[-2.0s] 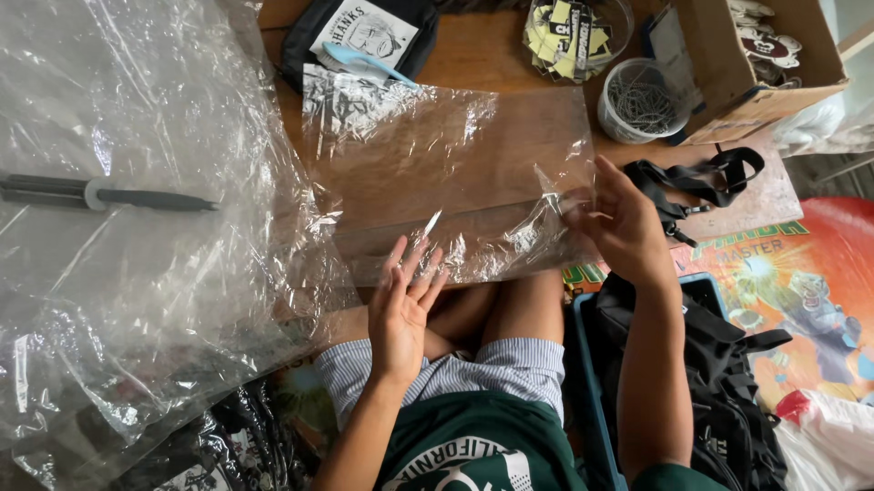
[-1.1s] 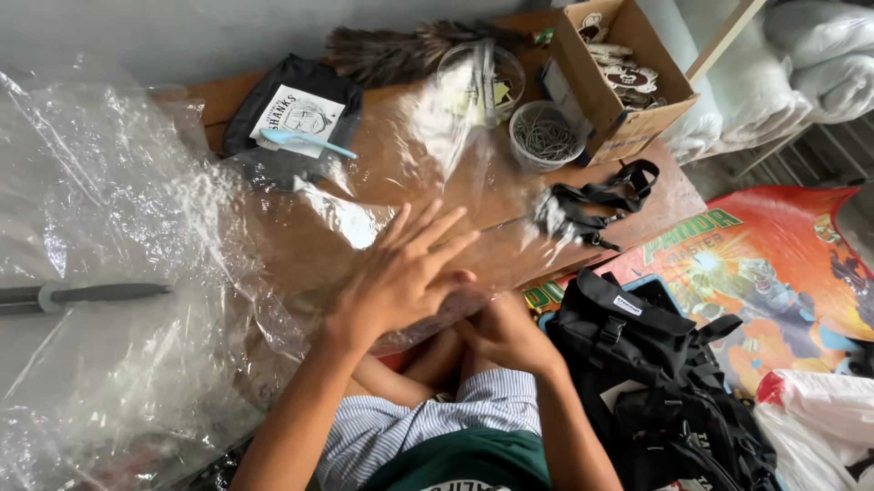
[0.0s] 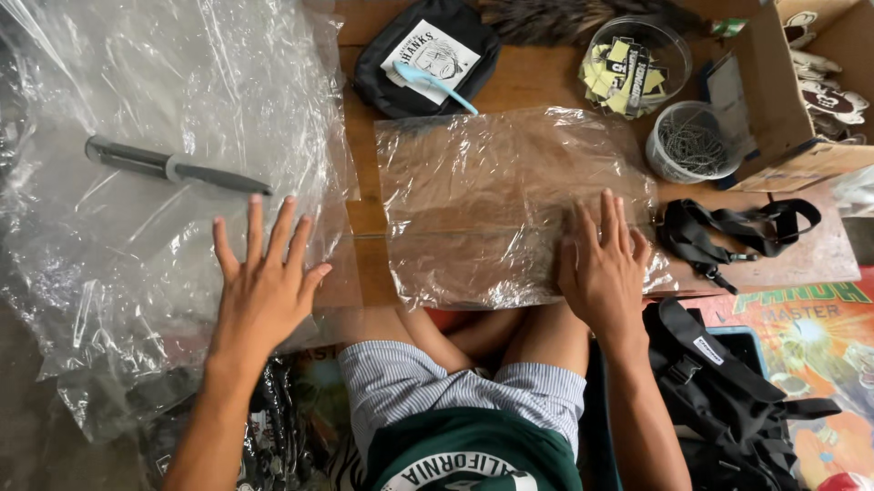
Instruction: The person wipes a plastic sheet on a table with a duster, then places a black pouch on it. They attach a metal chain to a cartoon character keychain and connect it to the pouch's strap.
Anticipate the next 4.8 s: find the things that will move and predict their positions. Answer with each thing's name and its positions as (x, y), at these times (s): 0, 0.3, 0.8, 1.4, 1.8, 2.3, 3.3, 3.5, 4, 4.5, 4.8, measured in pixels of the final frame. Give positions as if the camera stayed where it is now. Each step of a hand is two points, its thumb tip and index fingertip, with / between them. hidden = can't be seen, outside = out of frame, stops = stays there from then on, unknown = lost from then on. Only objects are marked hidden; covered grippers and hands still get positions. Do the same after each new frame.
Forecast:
clear plastic sheet: (512, 207) (507, 209) (509, 211) (493, 215) (484, 230) (483, 209) (484, 223) stops
brown feather duster: (580, 19) (580, 19) (580, 19) (580, 19) (580, 19) (580, 19) (580, 19) (580, 19) (598, 5) outside (537, 100)
left hand: (331, 266)/(307, 221) (410, 309)/(413, 297) (431, 350)/(435, 285) (470, 219)/(445, 164) (458, 181)/(429, 145) (452, 168)/(422, 128) (562, 188)/(545, 84) (564, 24)/outside (532, 3)/outside outside (475, 37)/(467, 21)
right hand: (563, 245)/(577, 204) (536, 239)/(554, 204) (535, 239)/(556, 203) (516, 229)/(542, 186) (506, 245)/(542, 198) (501, 224)/(539, 170) (598, 139)/(613, 87) (683, 4)/outside outside outside (559, 67)/(573, 26)

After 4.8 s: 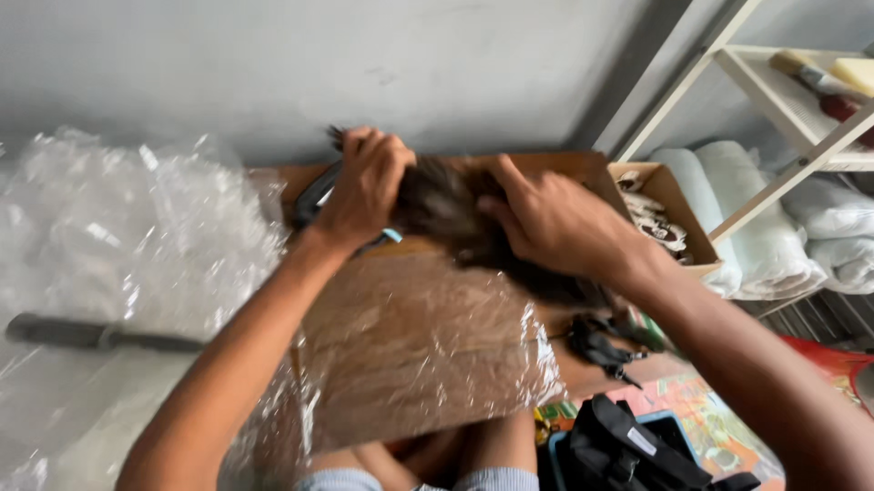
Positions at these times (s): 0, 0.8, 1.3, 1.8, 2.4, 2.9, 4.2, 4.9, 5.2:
clear plastic sheet: (417, 348) (417, 348) (417, 348) (417, 348) (417, 348) (417, 348) (417, 348) (436, 314) (468, 345)
brown feather duster: (471, 225) (390, 336) (486, 330) (522, 310) (460, 315) (449, 334) (504, 309) (548, 344) (677, 332)
left hand: (417, 178)/(410, 166) (385, 401)/(369, 343) (396, 373)/(375, 325) (402, 374)/(364, 331) (397, 373)/(359, 328) (407, 380)/(362, 330) (401, 378)/(367, 327) (421, 395)/(411, 362) (357, 391)/(371, 375)
right hand: (484, 211)/(492, 179) (409, 360)/(406, 325) (500, 346)/(491, 311) (528, 332)/(533, 294) (477, 328)/(470, 300) (473, 366)/(465, 322) (520, 318)/(511, 286) (537, 420)/(565, 360) (617, 389)/(630, 364)

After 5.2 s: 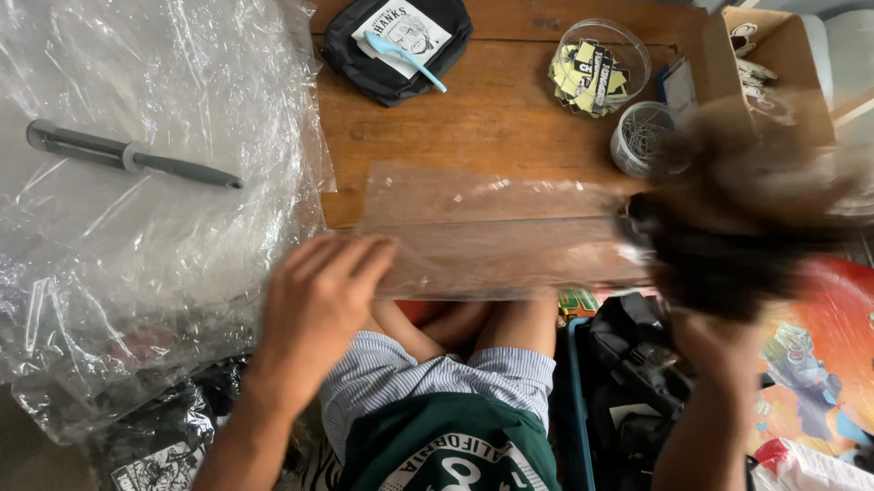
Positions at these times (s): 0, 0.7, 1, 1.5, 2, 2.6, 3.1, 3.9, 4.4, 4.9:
clear plastic sheet: (498, 235) (493, 189) (464, 173) (466, 204) (475, 206) stops
brown feather duster: (731, 232) (745, 199) (605, 242) (526, 231) (416, 204) (540, 190) (452, 221) (465, 221) (563, 207) (516, 249)
left hand: (383, 267)/(398, 252) (356, 141)/(346, 154) (417, 163)/(365, 103) (454, 255)/(456, 200) (412, 251)/(397, 220) (423, 240)/(407, 191) stops
right hand: (650, 289)/(670, 264) (728, 245)/(685, 311) (612, 265)/(636, 232) (529, 268)/(536, 254) (435, 237)/(429, 172) (544, 204)/(550, 156) (468, 255)/(453, 196) (478, 254)/(469, 192) (562, 212)/(566, 166) (531, 282)/(524, 231)

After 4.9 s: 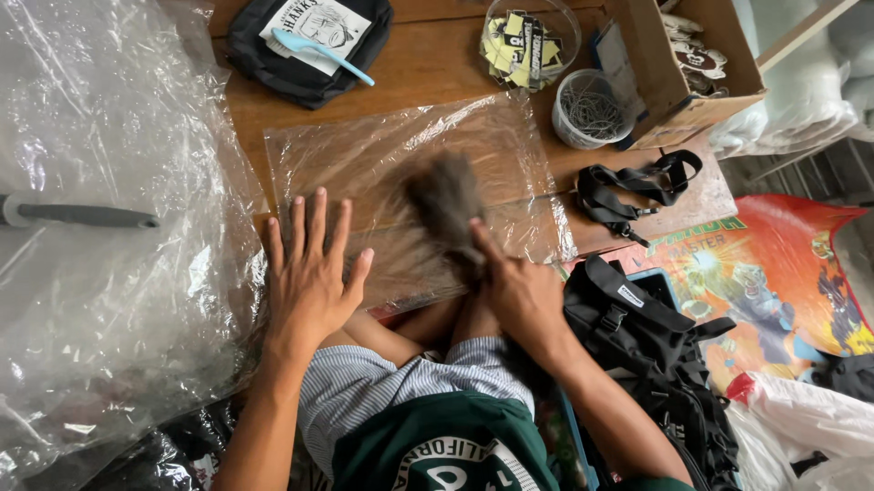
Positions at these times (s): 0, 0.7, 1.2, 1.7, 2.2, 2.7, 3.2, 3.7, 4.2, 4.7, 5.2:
brown feather duster: (467, 245) (440, 200) (464, 221) (509, 230) outside outside outside outside stops
black pouch with white printed patch: (311, 33) (311, 33) (311, 33) (311, 33) (311, 33) (311, 33) (311, 33) (317, 31) outside (407, 200) (410, 218)
small light blue brush: (322, 52) (322, 52) (322, 52) (322, 52) (322, 52) (322, 52) (322, 52) (322, 52) (392, 22) (512, 110) (499, 120)
left hand: (370, 255)/(346, 203) (378, 258)/(348, 205) (367, 259)/(369, 234) (416, 273)/(405, 197) (342, 7)/outside outside (424, 11)/outside (267, 42)/(238, 23) outside (348, 142)/(367, 129) (395, 186)/(372, 141)
right hand: (489, 275)/(475, 224) (451, 202)/(439, 164) (481, 246)/(468, 199) (547, 273)/(528, 217) outside outside outside (425, 11)/(425, 1) (423, 70)/(424, 74) (522, 152)/(513, 163) (516, 153)/(509, 162)

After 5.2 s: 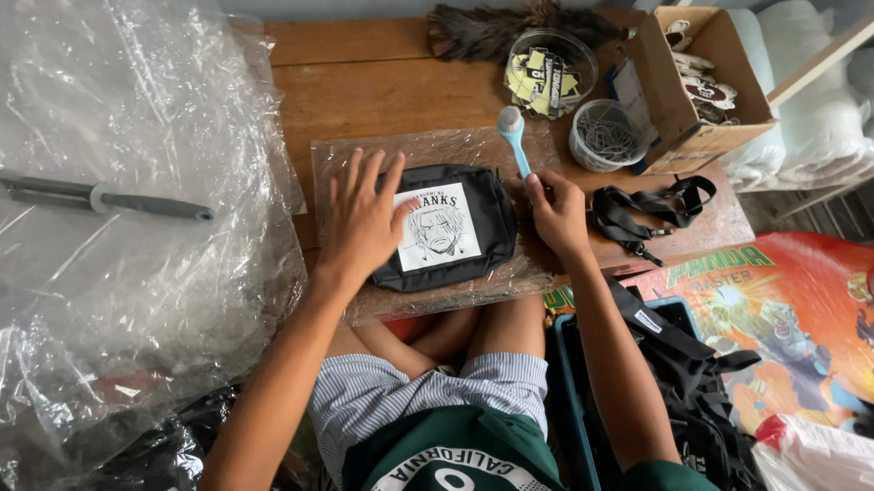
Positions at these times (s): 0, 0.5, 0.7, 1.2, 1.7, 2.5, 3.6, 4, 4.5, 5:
small light blue brush: (518, 145) (468, 127) (431, 102) (411, 97) stops
short metal chain: hidden hidden hidden hidden hidden (684, 107) (574, 105) (493, 104) (419, 190) (397, 216)
cartoon character keychain tag: hidden hidden hidden hidden hidden hidden (706, 97) (710, 66) (473, 197) (413, 202)
left hand: (418, 197)/(400, 157) (454, 260)/(445, 211) (457, 260)/(445, 212) (457, 258)/(443, 210) (448, 262)/(448, 208) (488, 230)/(482, 164) (560, 118)/(565, 124) (513, 122)/(476, 126) (442, 205)/(401, 215) (403, 223)/(399, 250)
right hand: (533, 175)/(526, 184) (494, 153)/(494, 149) (457, 125)/(456, 124) (445, 115)/(438, 116) (568, 100)/(582, 108) (659, 83)/(659, 84) (712, 112)/(697, 85) (715, 87)/(725, 79) (478, 213)/(488, 207) (455, 230)/(452, 214)

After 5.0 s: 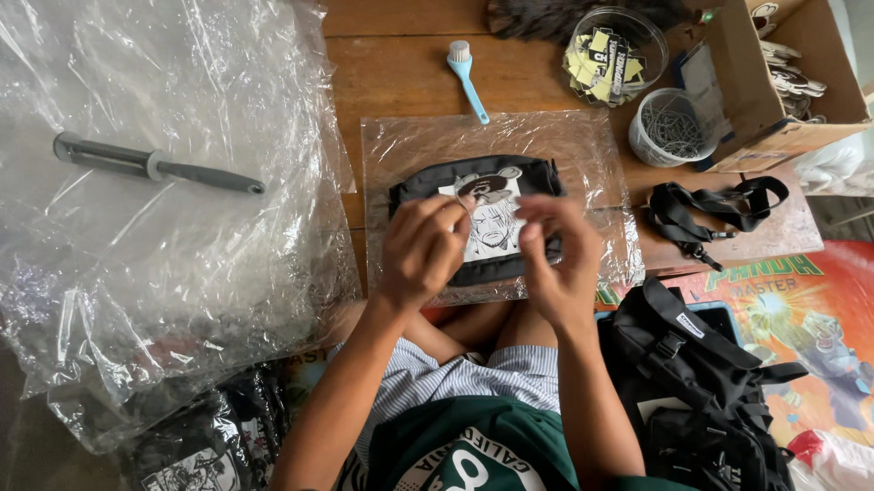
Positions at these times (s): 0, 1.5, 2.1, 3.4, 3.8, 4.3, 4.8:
short metal chain: (464, 200) (441, 137) (455, 83) (463, 90) (464, 89) (467, 89) (469, 96)
cartoon character keychain tag: (482, 187) (470, 130) (470, 58) (478, 77) (479, 76) (484, 76) (488, 82)
left hand: (470, 208)/(463, 236) (448, 146)/(423, 130) (452, 92)/(443, 60) (463, 100)/(455, 78) (463, 100)/(457, 81) (465, 101)/(462, 87) (461, 104)/(458, 105)
right hand: (525, 220)/(519, 201) (506, 157)/(500, 158) (469, 89)/(471, 90) (477, 89)/(475, 91) (475, 88)/(473, 86) (478, 88)/(477, 84) (474, 93)/(475, 73)

